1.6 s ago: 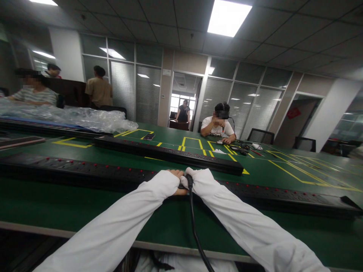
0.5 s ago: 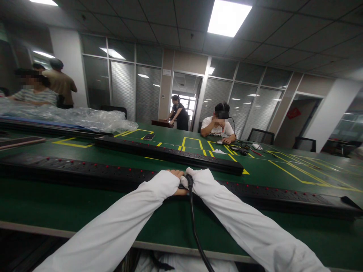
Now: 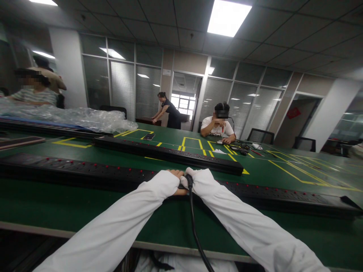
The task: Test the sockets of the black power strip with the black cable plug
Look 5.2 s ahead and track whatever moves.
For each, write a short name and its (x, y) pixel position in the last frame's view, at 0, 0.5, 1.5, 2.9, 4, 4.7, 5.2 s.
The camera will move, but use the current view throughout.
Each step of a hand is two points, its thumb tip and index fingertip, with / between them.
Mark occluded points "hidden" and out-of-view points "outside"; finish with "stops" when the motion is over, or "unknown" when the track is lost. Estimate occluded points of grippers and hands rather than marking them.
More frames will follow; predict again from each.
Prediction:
black cable plug: (190, 181) (190, 181) (190, 181) (204, 172) (201, 180) (193, 179) (188, 179)
long black power strip with red indicators: (179, 185) (179, 185) (179, 185) (179, 185) (179, 185) (173, 184) (171, 183)
right hand: (184, 179)/(188, 175) (183, 179)/(189, 175) (184, 178)/(189, 175) (194, 169)/(197, 175) (193, 177)/(198, 176) (187, 176)/(191, 175) (184, 175)/(188, 175)

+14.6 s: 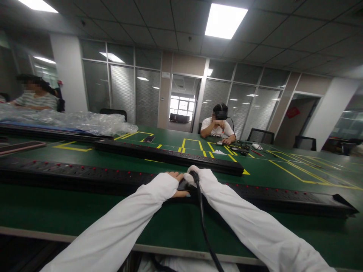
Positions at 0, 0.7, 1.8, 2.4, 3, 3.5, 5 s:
black cable plug: (195, 177) (202, 177) (199, 184) (198, 184) (190, 182) stops
long black power strip with red indicators: (170, 187) (171, 187) (170, 186) (170, 186) (164, 186) (160, 185) (161, 185)
right hand: (186, 176)/(190, 173) (193, 175)/(197, 176) (193, 183)/(197, 179) (192, 181)/(195, 177) (183, 181)/(190, 175) stops

